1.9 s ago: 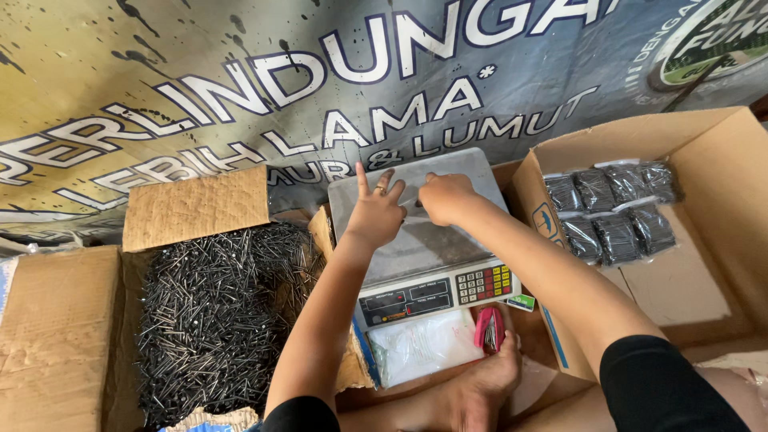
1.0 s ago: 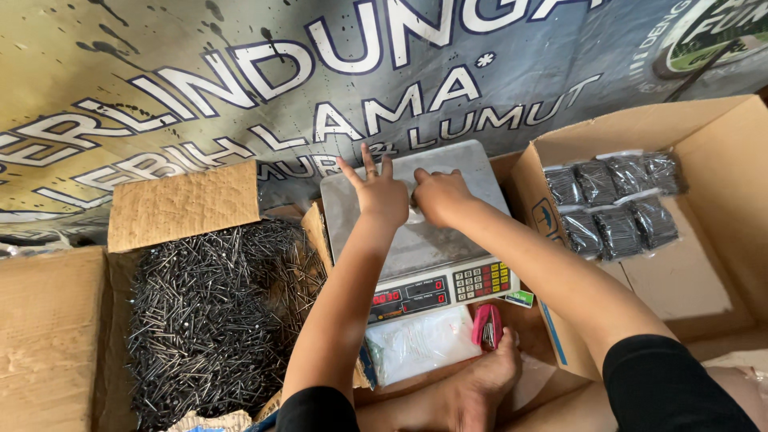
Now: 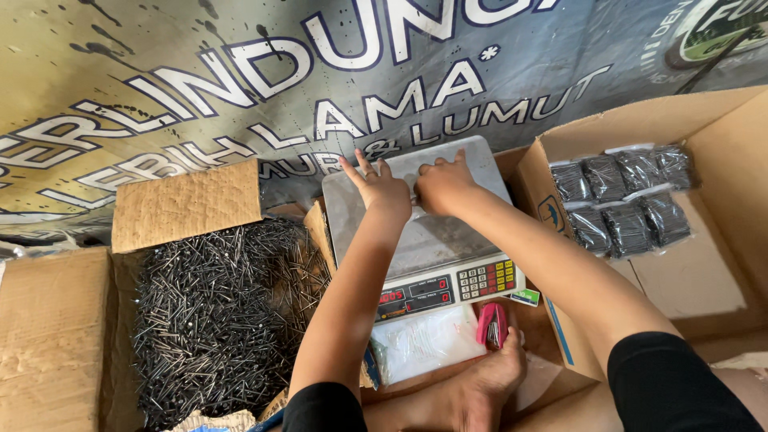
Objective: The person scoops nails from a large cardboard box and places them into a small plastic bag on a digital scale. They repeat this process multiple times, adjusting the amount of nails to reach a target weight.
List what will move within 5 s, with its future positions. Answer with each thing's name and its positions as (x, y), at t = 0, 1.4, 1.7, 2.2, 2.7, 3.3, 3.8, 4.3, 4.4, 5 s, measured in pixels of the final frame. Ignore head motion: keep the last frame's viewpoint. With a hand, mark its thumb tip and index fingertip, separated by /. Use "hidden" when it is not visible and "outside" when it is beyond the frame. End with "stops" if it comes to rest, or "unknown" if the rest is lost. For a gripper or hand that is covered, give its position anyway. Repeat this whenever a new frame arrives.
left hand: (387, 216)/(396, 199) (402, 232)/(404, 216) (351, 309)/(349, 277) (272, 379)/(250, 343) (285, 368)/(265, 333) (274, 344)/(263, 306) (308, 343)/(287, 312) (308, 343)/(289, 310) (306, 342)/(292, 310) (306, 337)/(298, 305)
right hand: (414, 208)/(424, 198) (414, 214)/(412, 201) (428, 244)/(425, 227) (309, 339)/(305, 316) (289, 319)/(273, 332) (296, 300)/(295, 300) (283, 309)/(291, 307) (300, 305)/(304, 306) stops

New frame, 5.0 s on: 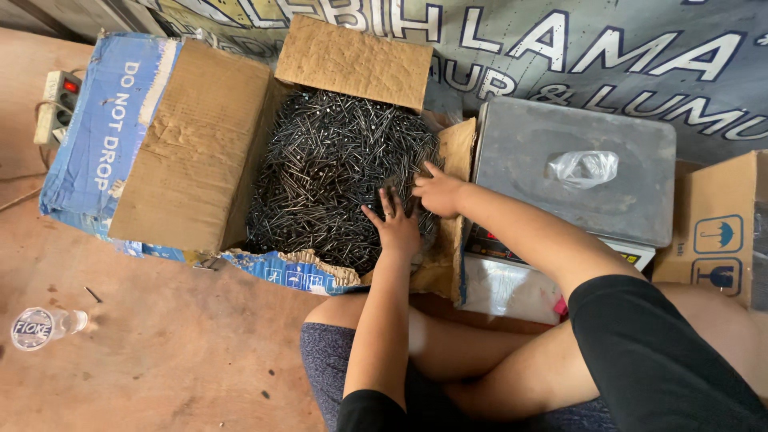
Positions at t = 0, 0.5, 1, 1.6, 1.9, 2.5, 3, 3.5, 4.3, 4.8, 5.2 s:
small bunch of dark nails: hidden (415, 190) (411, 180) (411, 190) (422, 184) (418, 191) (424, 191) (429, 190) (659, 154) (606, 158) (604, 160)
left hand: (417, 237)/(418, 206) (425, 216)/(412, 193) (413, 194)/(411, 167) (402, 182)/(404, 177) (425, 191)/(422, 189) (423, 185)/(412, 171) (425, 183)/(423, 170) (417, 213)/(409, 187) (606, 195)/(632, 177) (602, 177)/(601, 174) (584, 180)/(582, 174)
right hand: (427, 211)/(429, 214) (413, 200)/(417, 194) (398, 188)/(401, 183) (404, 207)/(407, 200) (411, 181)/(420, 191) (412, 189)/(415, 189) (401, 204)/(403, 199) (402, 203)/(408, 195) (619, 154)/(623, 149) (589, 169)/(590, 160) (602, 178)/(603, 167)

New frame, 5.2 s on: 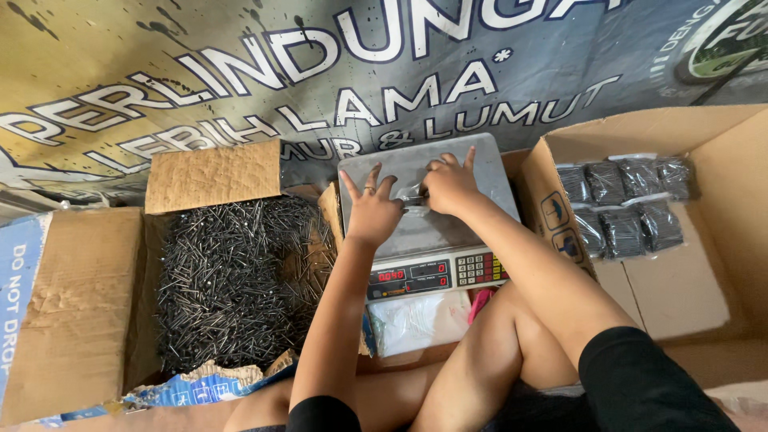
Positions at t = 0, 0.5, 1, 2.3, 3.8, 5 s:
small clear plastic bag: (413, 197) (424, 183) (421, 193) (416, 199) (407, 201) (407, 201)
left hand: (408, 215)/(403, 211) (411, 204)/(410, 199) (408, 205)/(405, 201) (298, 314)/(289, 289) (280, 309)/(265, 286) (272, 305)/(256, 284)
right hand: (425, 207)/(425, 196) (453, 192)/(446, 188) (442, 202)/(438, 193) (392, 243)/(383, 227) (291, 305)/(279, 306) (259, 286)/(282, 258)

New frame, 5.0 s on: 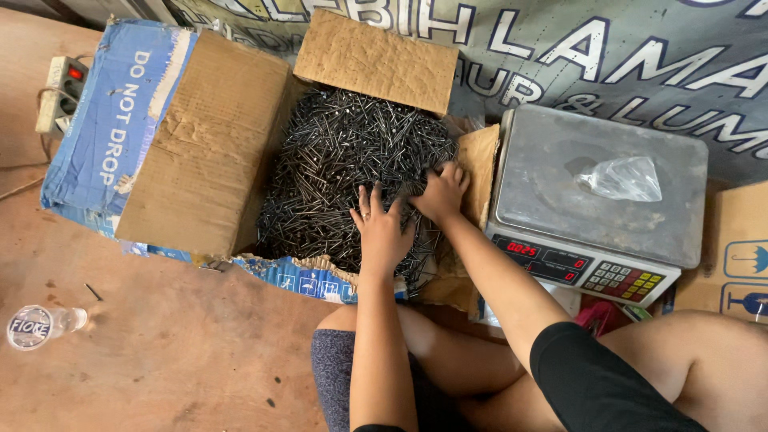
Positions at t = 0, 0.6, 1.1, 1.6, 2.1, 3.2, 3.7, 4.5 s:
left hand: (418, 225)/(408, 197) (415, 221)/(405, 195) (416, 223)/(407, 197) (424, 228)/(412, 205) (442, 242)/(438, 210) (438, 233)/(427, 206) (439, 232)/(428, 205) (425, 228)/(417, 208)
right hand: (397, 198)/(425, 179) (407, 181)/(421, 184) (433, 216)/(430, 213) (458, 229)/(430, 199) (436, 203)/(420, 209) (448, 214)/(433, 192) (439, 210)/(433, 199) (428, 208)/(430, 211)

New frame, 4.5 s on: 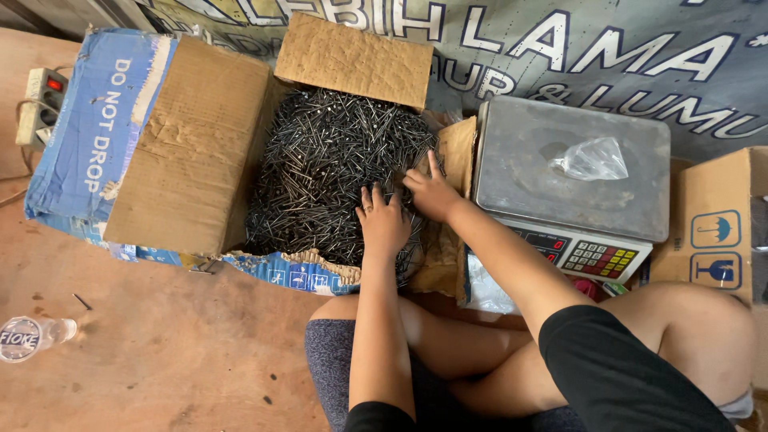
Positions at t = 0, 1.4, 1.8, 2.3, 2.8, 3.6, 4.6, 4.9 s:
small bunch of dark nails: hidden (402, 182) (404, 183) (413, 184) (405, 188) (417, 192) (421, 181) (420, 189)
left hand: (408, 218)/(400, 199) (401, 196)/(401, 188) (398, 199)/(395, 188) (393, 189)/(391, 186) (412, 191)/(389, 181) (419, 193)/(418, 182) (431, 206)/(412, 187) (440, 202)/(423, 194)
right hand: (411, 198)/(412, 201) (396, 190)/(405, 190) (392, 196)/(396, 191) (401, 195)/(401, 195) (397, 195)/(392, 187) (398, 203)/(393, 191) (403, 184)/(407, 186) (405, 184)/(415, 191)

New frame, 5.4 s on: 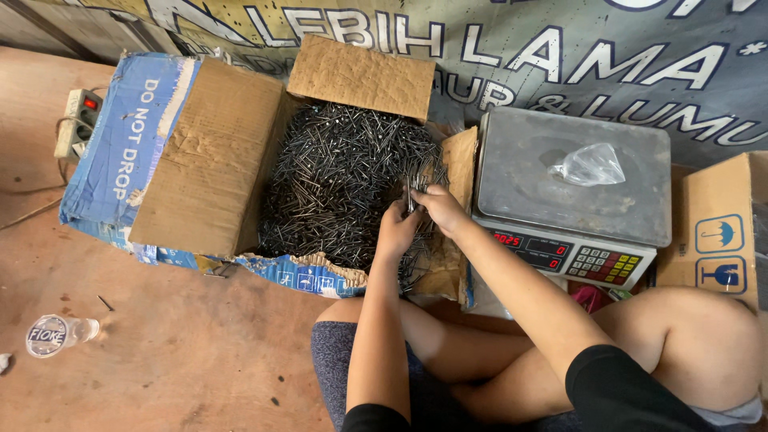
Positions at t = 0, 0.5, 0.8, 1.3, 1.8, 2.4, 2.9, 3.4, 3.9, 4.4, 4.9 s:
small bunch of dark nails: (410, 196) (412, 193) (410, 192) (408, 195) (417, 208) (423, 194) (420, 195) (421, 197) (427, 200) (474, 190) (670, 149)
left hand: (425, 204)/(418, 199) (422, 200)/(415, 207) (423, 199)/(418, 200) (413, 203)/(430, 194) (424, 216)/(448, 208) (423, 190)/(425, 189) (423, 199)/(420, 183) (425, 207)/(420, 180) (421, 217)/(402, 181) (432, 244)/(422, 212) (607, 195)/(630, 165)
right hand: (398, 187)/(413, 202) (400, 189)/(408, 202) (393, 190)/(404, 192) (396, 201)/(394, 191) (398, 207)/(393, 202) (403, 205)/(403, 202) (400, 207)/(403, 207) (402, 202)/(404, 201) (400, 205)/(404, 198) (453, 205)/(454, 196) (641, 141)/(646, 140)

